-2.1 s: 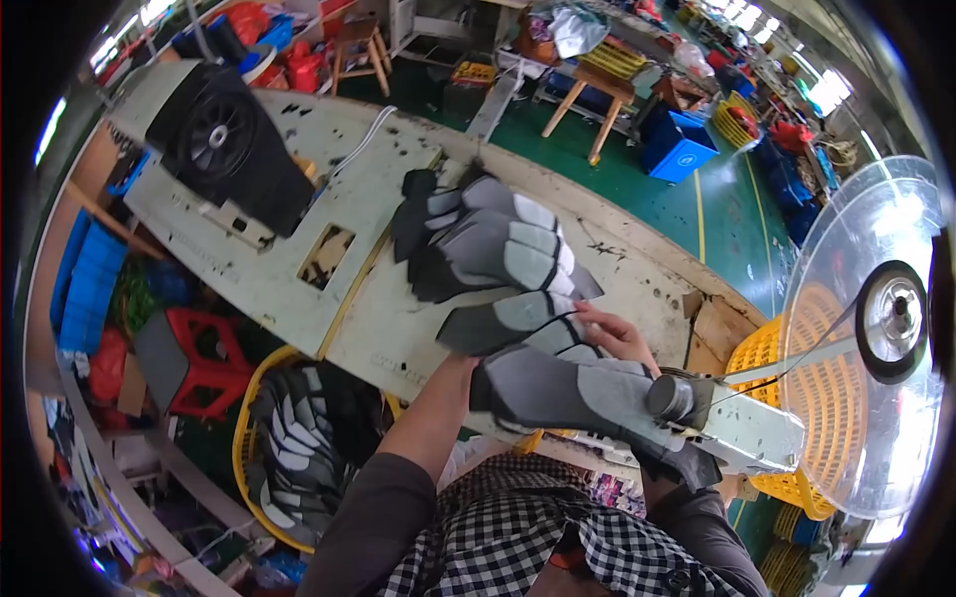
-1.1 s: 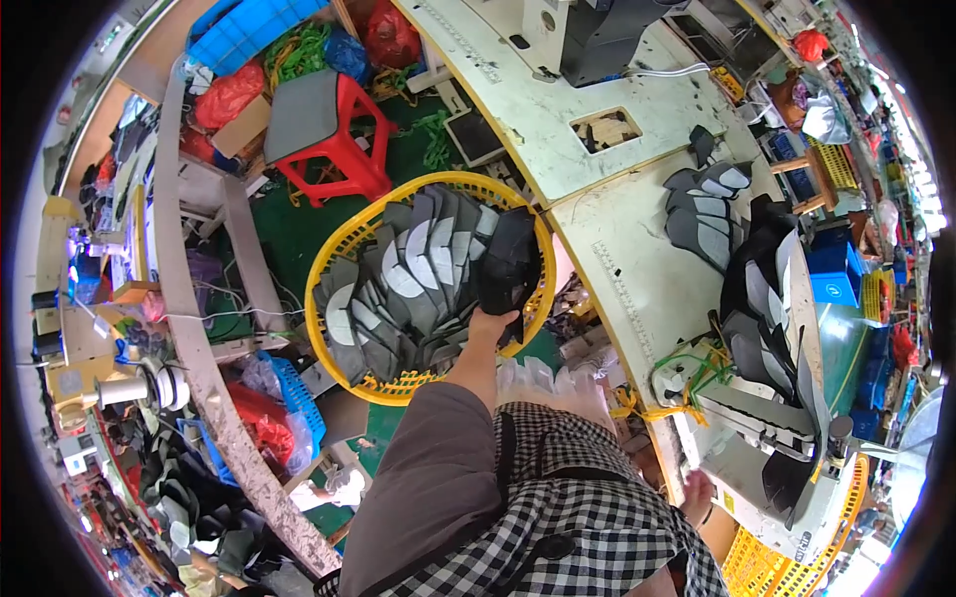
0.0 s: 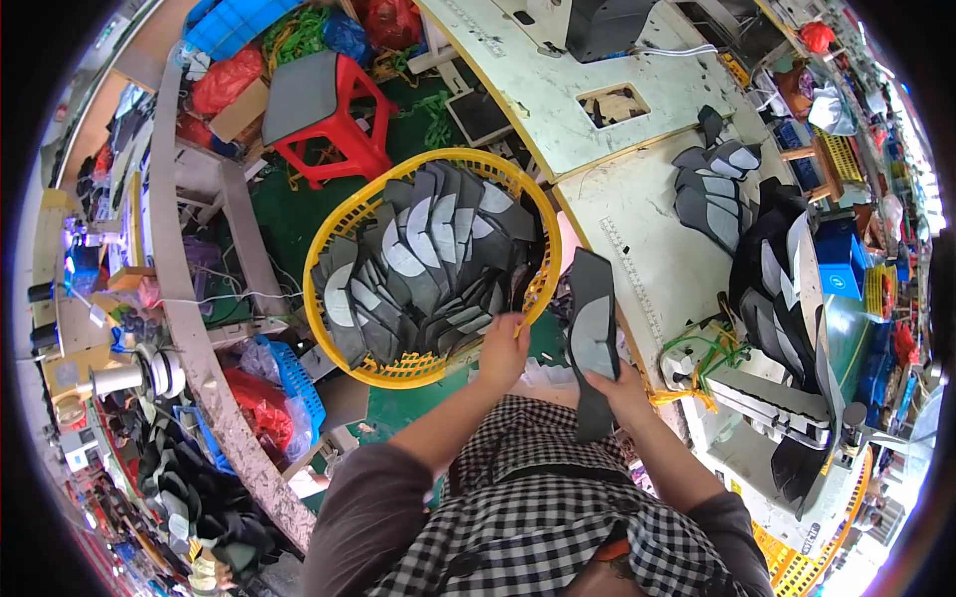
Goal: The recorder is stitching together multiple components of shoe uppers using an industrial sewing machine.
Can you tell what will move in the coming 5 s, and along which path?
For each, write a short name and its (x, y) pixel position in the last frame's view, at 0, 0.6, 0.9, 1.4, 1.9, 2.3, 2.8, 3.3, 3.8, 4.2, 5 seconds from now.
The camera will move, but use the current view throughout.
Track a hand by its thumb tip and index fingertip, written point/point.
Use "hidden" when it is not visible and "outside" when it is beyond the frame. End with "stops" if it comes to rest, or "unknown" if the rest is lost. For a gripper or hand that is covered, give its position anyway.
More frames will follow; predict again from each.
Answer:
small stack of gray shoe uppers: (593, 336) (641, 315) (613, 325) (696, 346) (809, 421) (789, 382) (767, 375) (736, 465) (785, 373) (788, 337) (797, 416)
gray shoe upper piece: (517, 291) (517, 240) (542, 278) hidden hidden hidden hidden hidden hidden hidden hidden
left hand: (532, 336)/(522, 316) (504, 318)/(503, 295) (566, 425)/(599, 366) (754, 406)/(783, 341) (824, 414)/(859, 373) (801, 379)/(813, 338) (781, 425)/(795, 372) (741, 455)/(792, 431) (802, 353)/(803, 304) (793, 340)/(777, 280) (815, 418)/(851, 378)
right hand: (587, 375)/(590, 360) (642, 357)/(628, 327) (633, 372)/(617, 334) (659, 439)/(689, 400) (773, 506)/(781, 489) (795, 456)/(785, 443) (731, 511)/(738, 446) (670, 507)/(696, 473) (788, 459)/(784, 446) (789, 448)/(790, 426) (762, 506)/(768, 492)

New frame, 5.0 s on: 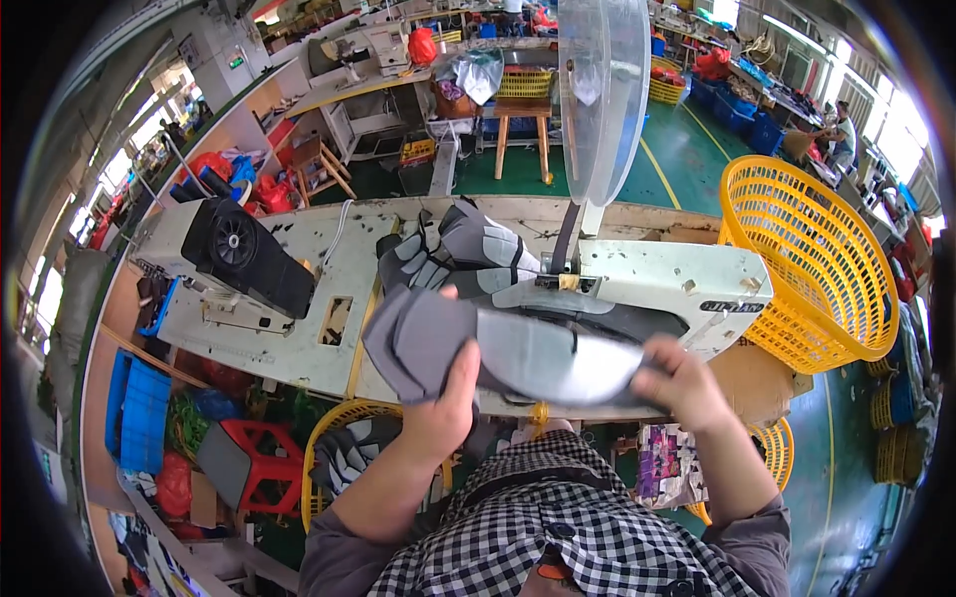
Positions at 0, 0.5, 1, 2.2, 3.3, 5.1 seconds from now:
small stack of gray shoe uppers: (493, 355) (507, 324) (558, 453) hidden hidden hidden
thick stack of gray shoe uppers: hidden hidden hidden (386, 503) (391, 520) (419, 401)
left hand: (473, 352)/(455, 303) (482, 322)/(464, 292) (550, 437)/(588, 384) (504, 465)/(498, 466) (442, 519)/(426, 515) (415, 384)/(398, 359)
right hand: (626, 388)/(625, 372) (616, 316)/(606, 314) (530, 489)/(516, 437) (671, 362)/(643, 363) (645, 427)/(643, 426) (518, 452)/(533, 415)

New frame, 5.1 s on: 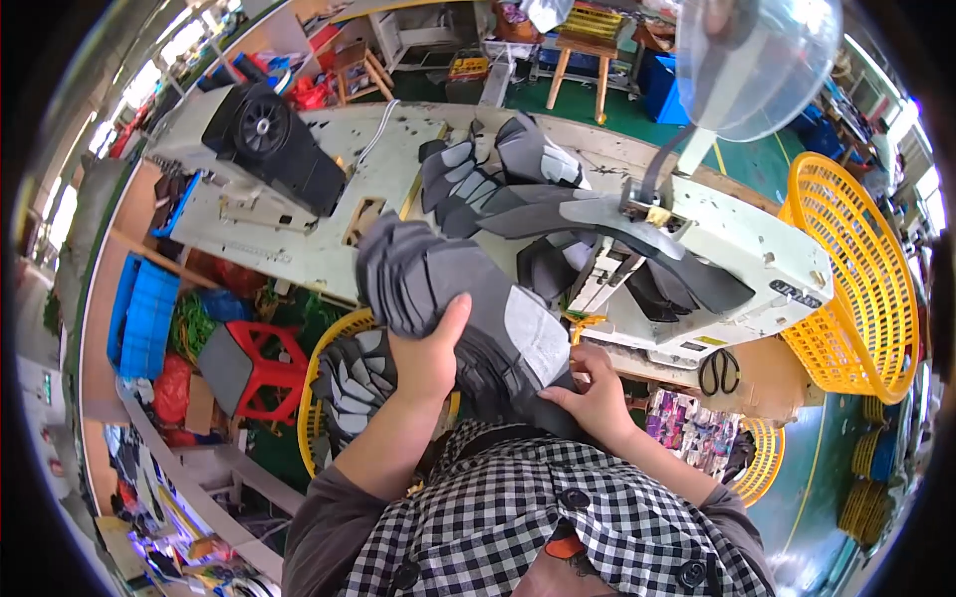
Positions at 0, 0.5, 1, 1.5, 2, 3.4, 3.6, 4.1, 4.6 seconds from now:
thick stack of gray shoe uppers: (463, 316) (536, 237) (529, 226) (505, 302) (523, 273) (502, 290) (536, 243) (530, 218) (495, 322)
left hand: (459, 297)/(441, 266) (514, 251)/(460, 208) (514, 242)/(478, 223) (508, 306)/(495, 276) (489, 288)/(431, 225) (493, 304)/(430, 235) (514, 252)/(470, 219) (533, 233)/(502, 210) (508, 333)/(482, 291)
right hand: (547, 391)/(569, 353) (679, 280)/(671, 277) (674, 255)/(667, 250) (546, 384)/(580, 316) (684, 334)/(685, 308) (657, 375)/(657, 345) (685, 290)/(680, 284) (686, 265)/(674, 267) (552, 396)/(572, 341)

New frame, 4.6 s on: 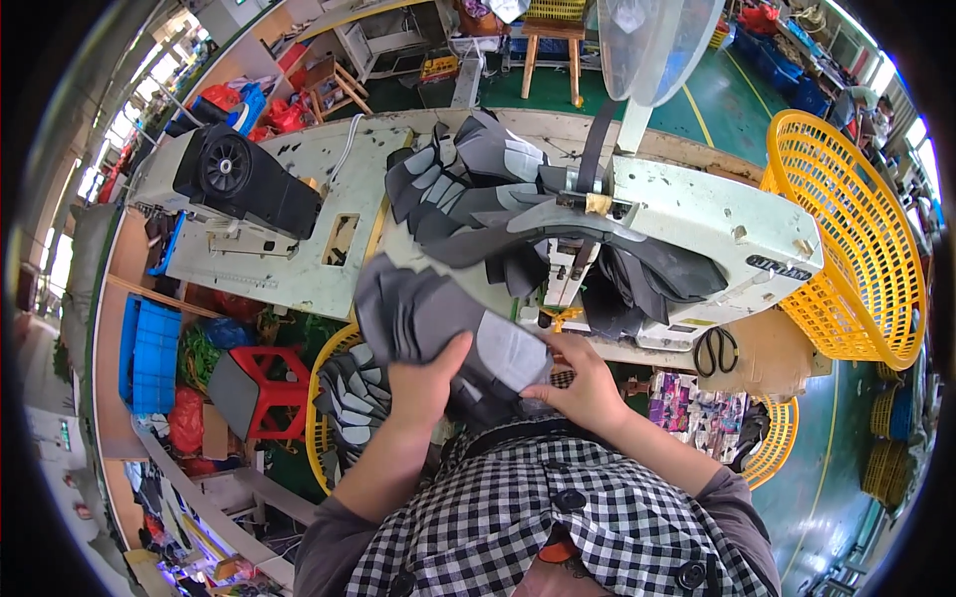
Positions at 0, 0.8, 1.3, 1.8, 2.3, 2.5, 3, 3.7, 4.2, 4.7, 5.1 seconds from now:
thick stack of gray shoe uppers: (448, 331) (434, 274) (433, 299) (423, 284) (463, 244) (465, 237) (458, 279) (463, 251) (462, 221) (466, 310) (470, 237)
left hand: (468, 338)/(441, 299) (440, 282)/(379, 229) (415, 282)/(365, 227) (446, 290)/(404, 243) (475, 240)/(423, 210) (478, 236)/(439, 212) (484, 292)/(470, 264) (471, 266)/(443, 228) (489, 244)/(467, 220) (474, 311)/(445, 243) (493, 240)/(463, 214)
right hand: (528, 396)/(544, 337) (636, 355)/(653, 352) (619, 403)/(633, 383) (675, 305)/(679, 268) (663, 255)/(656, 254) (658, 249)/(653, 246) (517, 370)/(544, 302) (653, 269)/(646, 263) (663, 248)/(652, 233) (555, 386)/(570, 350) (653, 263)/(647, 261)

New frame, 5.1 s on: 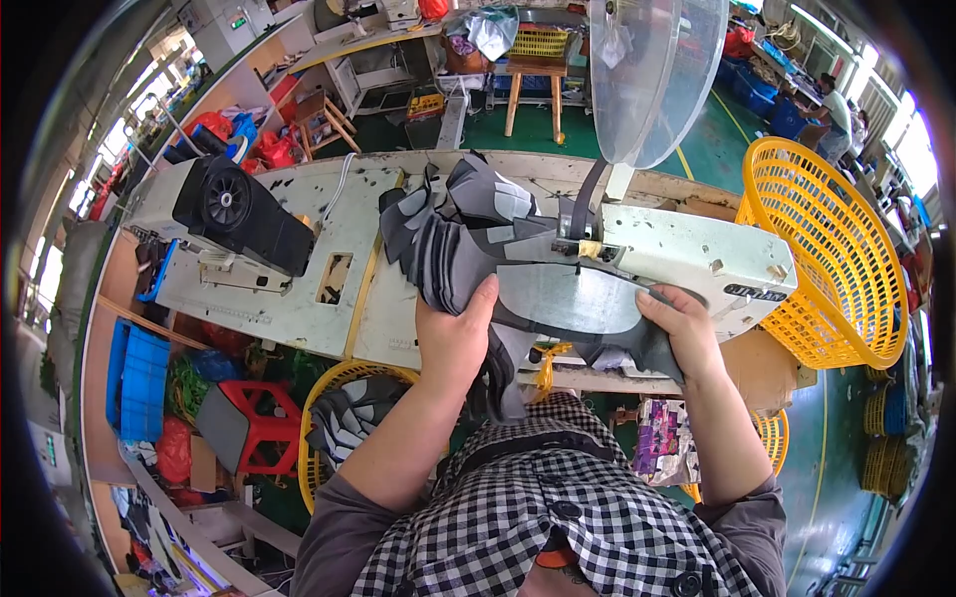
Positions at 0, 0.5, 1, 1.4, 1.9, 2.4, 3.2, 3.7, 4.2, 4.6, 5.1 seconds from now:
thick stack of gray shoe uppers: (471, 279) (461, 260) (461, 352) (466, 343) (438, 320) (496, 269) (476, 344) (477, 309) (479, 279) (475, 257) (502, 338)
left hand: (492, 282)/(463, 257) (491, 268)/(466, 251) (472, 344)/(461, 311) (466, 336)/(432, 284) (432, 311)/(422, 281) (482, 284)/(448, 238) (497, 352)/(480, 318) (479, 301)/(415, 258) (485, 275)/(433, 256) (488, 261)/(438, 249) (479, 347)/(468, 296)
right hand: (640, 297)/(634, 295) (643, 278)/(637, 261) (520, 416)/(531, 374) (523, 415)/(547, 398) (560, 431)/(546, 418) (649, 308)/(657, 300) (538, 443)/(538, 371) (650, 346)/(652, 321) (626, 300)/(624, 293) (624, 280)/(619, 268) (524, 433)/(543, 367)

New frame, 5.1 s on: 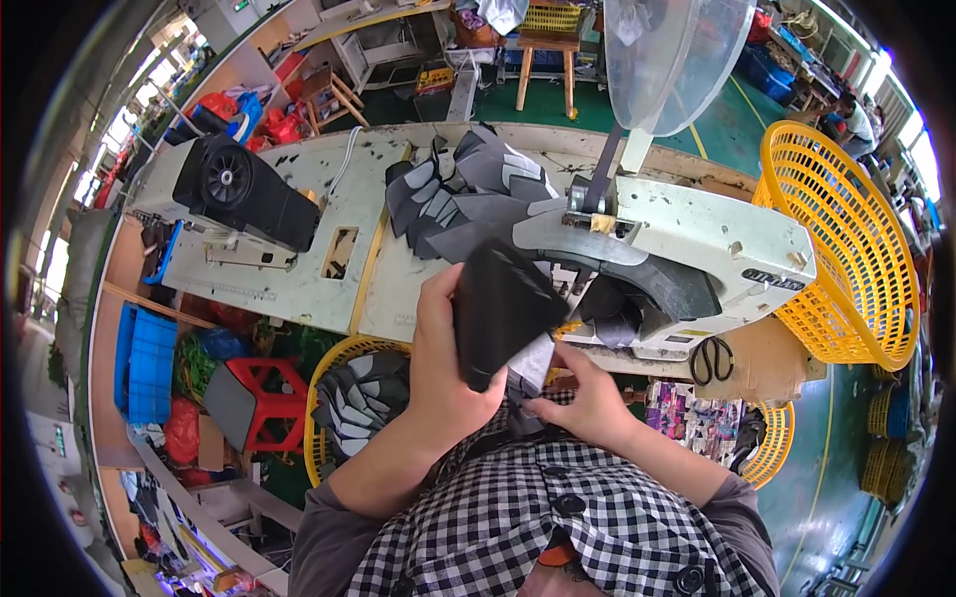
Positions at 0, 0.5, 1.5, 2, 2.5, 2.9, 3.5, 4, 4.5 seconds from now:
thick stack of gray shoe uppers: (508, 316) (469, 302) (501, 264) (471, 327) (492, 301) (508, 263) (521, 312) (488, 288) (526, 261)
left hand: (482, 327)/(471, 272) (452, 287)/(432, 219) (497, 259)/(472, 223) (506, 307)/(473, 275) (484, 294)/(441, 246) (499, 254)/(467, 232) (522, 338)/(520, 294) (477, 277)/(438, 237) (510, 252)/(466, 234)
right hand: (529, 416)/(551, 347) (629, 378)/(636, 361) (654, 274)/(644, 272) (604, 388)/(578, 343) (654, 353)/(658, 331) (651, 273)/(644, 268) (528, 423)/(543, 354) (621, 365)/(624, 353) (671, 289)/(667, 280)

